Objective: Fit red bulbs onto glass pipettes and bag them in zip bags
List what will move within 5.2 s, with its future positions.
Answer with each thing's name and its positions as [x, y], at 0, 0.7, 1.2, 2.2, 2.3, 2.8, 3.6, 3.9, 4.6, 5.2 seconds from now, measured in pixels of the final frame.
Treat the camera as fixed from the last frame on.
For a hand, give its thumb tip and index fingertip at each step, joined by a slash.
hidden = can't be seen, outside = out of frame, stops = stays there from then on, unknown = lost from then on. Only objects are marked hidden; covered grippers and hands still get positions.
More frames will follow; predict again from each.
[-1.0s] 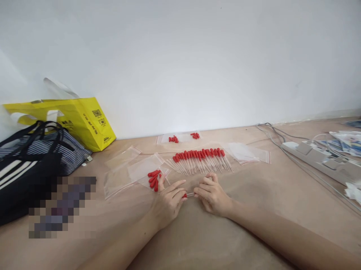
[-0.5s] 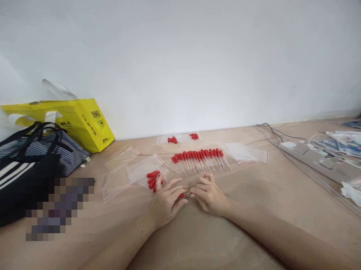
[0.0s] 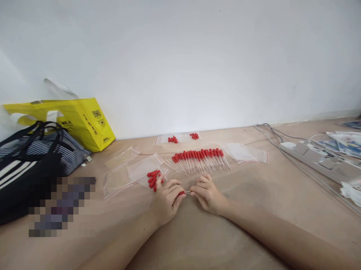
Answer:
red rubber bulb: hidden hidden hidden hidden hidden [156, 182] [181, 194] [183, 194] [181, 189] [180, 192]
glass pipette: hidden hidden hidden hidden hidden [180, 176] [193, 194] [194, 195] [195, 186] [191, 192]
left hand: [184, 193]/[184, 197] [163, 181]/[160, 172] [164, 186]/[162, 177] [153, 182]/[157, 175] [150, 180]/[154, 174] [162, 180]/[157, 181] [182, 199]/[184, 190] [181, 194]/[185, 193] [179, 191]/[183, 188] [182, 193]/[184, 194]
right hand: [192, 193]/[190, 194] [194, 163]/[193, 160] [181, 164]/[182, 164] [172, 185]/[179, 186] [175, 183]/[180, 186] [187, 180]/[188, 182] [198, 196]/[195, 188] [197, 193]/[195, 195] [200, 187]/[194, 187] [196, 195]/[189, 193]

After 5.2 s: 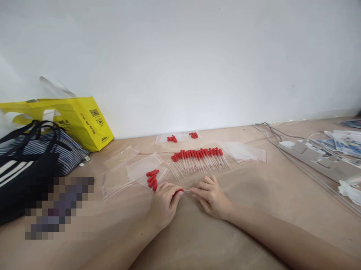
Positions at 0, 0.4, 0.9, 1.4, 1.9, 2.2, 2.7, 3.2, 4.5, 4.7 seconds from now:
red rubber bulb: [179, 191] [182, 196] [183, 198] [179, 194] [177, 189] [194, 176] [213, 161] [226, 151] [223, 152] [223, 152]
glass pipette: [190, 191] [191, 195] [191, 197] [190, 193] [188, 191] hidden hidden hidden hidden [233, 161]
left hand: [181, 192]/[183, 193] [183, 197]/[185, 199] [185, 197]/[187, 201] [181, 194]/[182, 198] [178, 189]/[180, 190] [171, 184]/[172, 176] [170, 186]/[172, 181] [169, 186]/[171, 184] [153, 174]/[150, 177] [166, 182]/[162, 178]
right hand: [195, 194]/[188, 192] [196, 197]/[192, 199] [193, 197]/[189, 199] [195, 193]/[195, 197] [193, 194]/[193, 195] [205, 164]/[205, 169] [215, 158]/[214, 160] [225, 157]/[226, 157] [214, 165]/[214, 167] [205, 180]/[202, 180]

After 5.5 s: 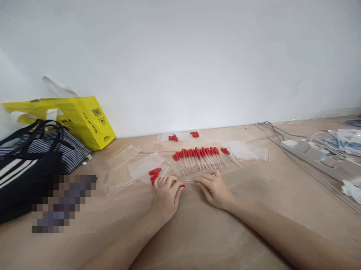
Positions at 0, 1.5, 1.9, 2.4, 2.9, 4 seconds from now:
glass pipette: [193, 181] [192, 189] [192, 185] hidden hidden hidden
red rubber bulb: hidden hidden hidden hidden [154, 178] [180, 189]
left hand: [181, 186]/[184, 187] [184, 191]/[184, 193] [181, 189]/[182, 184] [159, 178]/[155, 171] [159, 177]/[154, 178] [180, 190]/[183, 187]
right hand: [201, 183]/[193, 182] [193, 190]/[190, 188] [198, 186]/[195, 186] [218, 157]/[218, 158] [182, 174]/[186, 174] [197, 190]/[194, 179]

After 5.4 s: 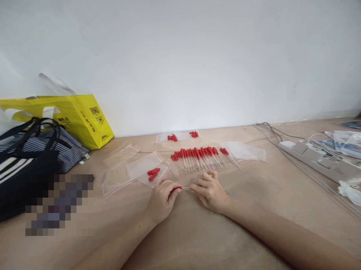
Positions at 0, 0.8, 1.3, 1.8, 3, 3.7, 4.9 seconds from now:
red rubber bulb: hidden hidden hidden hidden [158, 178] [176, 192] [180, 188]
glass pipette: hidden hidden hidden hidden [176, 170] [197, 187] [191, 188]
left hand: [180, 189]/[182, 191] [184, 193]/[184, 194] [180, 188]/[181, 188] [154, 177]/[152, 170] [161, 178]/[161, 172] [179, 193]/[180, 190] [180, 189]/[184, 188]
right hand: [194, 189]/[190, 190] [192, 192]/[189, 193] [193, 189]/[187, 188] [182, 163]/[181, 163] [179, 172]/[183, 175] [205, 190]/[201, 185] [198, 187]/[195, 189]

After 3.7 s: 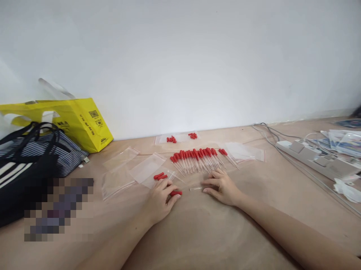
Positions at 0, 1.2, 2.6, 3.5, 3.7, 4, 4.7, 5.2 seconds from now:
red rubber bulb: [176, 194] [180, 189] [183, 195] [179, 198] [179, 195] [177, 194] hidden hidden
glass pipette: [197, 188] [191, 189] [190, 195] [190, 195] [189, 193] [187, 193] hidden hidden
left hand: [179, 194]/[180, 191] [180, 190]/[184, 189] [184, 195]/[186, 197] [185, 198]/[185, 201] [182, 195]/[182, 198] [179, 195]/[179, 197] [161, 177]/[162, 174] [161, 177]/[162, 177]
right hand: [205, 191]/[201, 185] [198, 188]/[195, 190] [192, 194]/[189, 196] [191, 196]/[191, 197] [190, 194]/[190, 195] [193, 194]/[190, 194] [193, 162]/[191, 161] [178, 174]/[183, 175]

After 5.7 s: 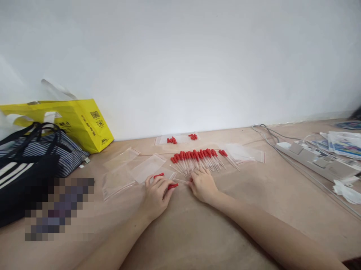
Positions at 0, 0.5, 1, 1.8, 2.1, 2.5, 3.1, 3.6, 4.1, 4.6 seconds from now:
red rubber bulb: [173, 185] [181, 191] [179, 187] [181, 194] [181, 195] [176, 192] [179, 194] [178, 180] hidden hidden
glass pipette: [184, 181] [192, 194] [192, 186] [191, 194] [190, 195] [189, 191] [190, 193] [190, 185] hidden hidden
left hand: [172, 187]/[175, 186] [183, 195]/[185, 190] [179, 187]/[182, 188] [183, 193]/[185, 196] [184, 195]/[185, 198] [183, 194]/[182, 190] [183, 194]/[184, 197] [173, 185]/[174, 174] [160, 177]/[160, 174] [159, 175]/[161, 175]
right hand: [188, 182]/[192, 182] [194, 194]/[198, 191] [196, 186]/[197, 189] [194, 192]/[192, 195] [192, 194]/[190, 197] [195, 192]/[191, 191] [194, 191]/[191, 195] [194, 186]/[192, 186] [194, 163]/[194, 163] [175, 171]/[178, 169]

